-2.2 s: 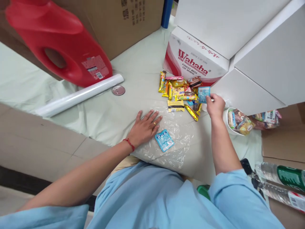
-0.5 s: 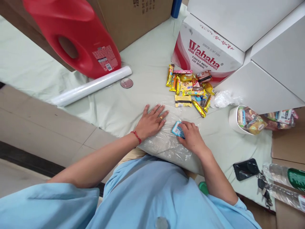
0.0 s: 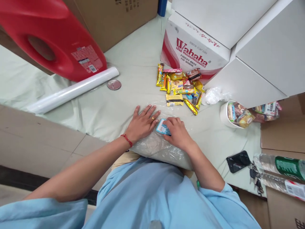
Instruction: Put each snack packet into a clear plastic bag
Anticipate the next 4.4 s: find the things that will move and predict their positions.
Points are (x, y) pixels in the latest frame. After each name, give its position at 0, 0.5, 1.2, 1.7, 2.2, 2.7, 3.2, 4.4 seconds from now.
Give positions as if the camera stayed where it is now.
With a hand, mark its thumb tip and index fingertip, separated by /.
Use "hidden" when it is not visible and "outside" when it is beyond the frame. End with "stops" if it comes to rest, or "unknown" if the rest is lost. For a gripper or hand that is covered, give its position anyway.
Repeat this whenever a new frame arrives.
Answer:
blue snack packet: (189, 97) (190, 97) (186, 113) (166, 128) (166, 129) (166, 129) (166, 129) (168, 129)
clear plastic bag: (161, 134) (161, 134) (161, 134) (161, 134) (161, 134) (164, 133) (166, 127) (171, 124)
left hand: (157, 121)/(161, 112) (158, 121)/(162, 113) (158, 121)/(162, 112) (157, 121)/(161, 112) (153, 116)/(156, 108) (137, 143)/(147, 133) (142, 123)/(143, 123) (162, 130)/(167, 125)
right hand: (166, 135)/(162, 124) (193, 100)/(192, 99) (195, 110)/(197, 113) (167, 118)/(167, 120) (173, 142)/(172, 138) (177, 158)/(173, 158) (184, 138)/(182, 139) (180, 115)/(182, 112)

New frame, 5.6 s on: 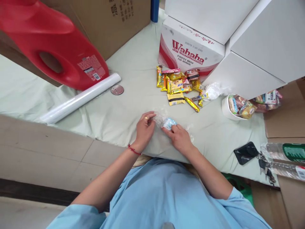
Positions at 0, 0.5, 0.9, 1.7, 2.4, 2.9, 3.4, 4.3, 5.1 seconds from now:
blue snack packet: (169, 125) (169, 125) (176, 127) (172, 126) (165, 125) (204, 118) (218, 114) (242, 106) (242, 106)
clear plastic bag: (170, 125) (170, 126) (179, 129) (177, 129) (166, 124) (204, 118) (218, 114) (242, 106) (242, 106)
clear plastic bag: hidden hidden hidden hidden hidden hidden hidden (217, 91) (195, 154)
left hand: (154, 120)/(156, 115) (162, 118)/(152, 104) (175, 130)/(176, 125) (175, 137)/(179, 129) (152, 140)/(157, 138) (153, 130)/(155, 128) (153, 129)/(156, 127) (152, 129)/(155, 128) (180, 130)/(182, 129)
right hand: (170, 133)/(161, 128) (170, 134)/(161, 129) (171, 140)/(165, 136) (186, 129)/(186, 130) (154, 128)/(163, 123) (212, 119)/(203, 114) unknown

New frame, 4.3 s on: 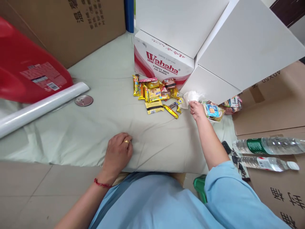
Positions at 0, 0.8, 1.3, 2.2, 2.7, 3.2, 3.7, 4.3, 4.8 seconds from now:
clear plastic bag: (192, 98) (174, 163) (169, 146) (154, 144) (159, 147) (164, 150) (157, 150) (164, 150) (165, 141)
left hand: (128, 141)/(133, 139) (155, 140)/(159, 138) (164, 144)/(161, 152) (145, 138)/(144, 142) (142, 139)/(138, 134) (153, 138)/(151, 141) (139, 134)/(144, 134) (151, 150)/(154, 144) (137, 134)/(141, 138)
right hand: (187, 100)/(188, 103) (181, 145)/(180, 147) (174, 140)/(173, 142) (169, 143)/(168, 144) (176, 145)/(175, 144) (176, 150)/(176, 151) (185, 147)/(186, 151) (188, 148)/(187, 149) (190, 145)/(189, 148)

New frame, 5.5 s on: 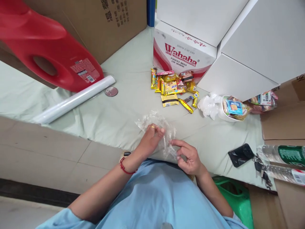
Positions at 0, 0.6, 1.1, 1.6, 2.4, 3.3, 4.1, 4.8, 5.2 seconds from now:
clear plastic bag: (159, 132) (156, 134) (157, 135) (163, 138) (164, 133) (168, 134) stops
yellow snack packet with black stripe: (170, 100) (170, 100) (170, 100) (170, 100) (170, 100) (167, 100) (181, 103) (160, 128) (160, 128)
long gold snack bar: (185, 106) (185, 106) (185, 106) (185, 106) (185, 106) hidden (190, 105) (192, 110) (192, 110)
left hand: (165, 128)/(161, 133) (147, 136)/(143, 137) (154, 130)/(150, 123) (159, 141)/(158, 148) (152, 129)/(155, 125) (154, 126)/(154, 114) stops
right hand: (178, 158)/(177, 161) (177, 157)/(175, 159) (170, 163)/(166, 167) (170, 132)/(171, 126) (182, 122)/(182, 124) (169, 104)/(164, 96) (181, 108)/(183, 98) (168, 121)/(168, 113) (179, 83)/(182, 82)

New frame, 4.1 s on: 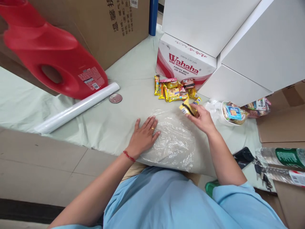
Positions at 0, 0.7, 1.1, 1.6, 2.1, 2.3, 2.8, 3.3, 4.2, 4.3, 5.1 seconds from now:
clear plastic bag: (173, 140) (173, 140) (173, 140) (173, 140) (173, 140) (173, 140) (173, 140) (173, 140) (168, 133) (169, 129) (169, 128)
yellow snack packet with black stripe: (187, 109) (168, 134) (168, 134) (168, 134) (168, 134) (168, 134) (162, 134) (162, 131) (163, 131) (163, 131) hidden
red snack packet: (183, 93) (183, 93) (183, 89) (180, 105) (191, 147) (176, 138) (168, 133) (169, 131) (172, 133) (172, 133) (175, 133)
left hand: (159, 131)/(159, 119) (158, 130)/(159, 119) (158, 130)/(160, 119) (161, 132)/(159, 119) (161, 132)/(160, 119) (160, 131)/(159, 119) (160, 131)/(160, 120) (159, 130)/(160, 120) (143, 144)/(145, 146) (147, 137)/(148, 138) (173, 141)/(180, 133)
right hand: (186, 114)/(187, 104) (174, 126)/(172, 118) (181, 89)/(184, 88) (185, 107)/(185, 104) (200, 146)/(195, 147) (184, 136)/(180, 136) (168, 141)/(167, 126) (169, 136)/(167, 124) (186, 155)/(181, 155) (188, 148)/(183, 148) (185, 128)/(182, 131)

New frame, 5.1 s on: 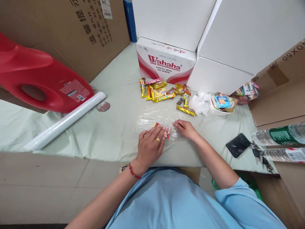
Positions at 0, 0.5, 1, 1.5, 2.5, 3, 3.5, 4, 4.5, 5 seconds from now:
red snack packet: (165, 131) (165, 130) (166, 131) (166, 131) (159, 130) (158, 130) (159, 130) (161, 129) (163, 126) (164, 127)
left hand: (162, 139)/(168, 130) (164, 135)/(166, 127) (163, 135)/(165, 126) (163, 134)/(164, 127) (139, 120)/(133, 115) (147, 122)/(146, 121) unknown
right hand: (176, 125)/(174, 128) (170, 115)/(169, 111) (163, 115)/(165, 114) (161, 122)/(160, 123) (163, 137)/(151, 133) (163, 137)/(152, 134) (162, 135)/(153, 134) (162, 136)/(155, 136) (172, 133)/(167, 131) (173, 127)/(176, 129)

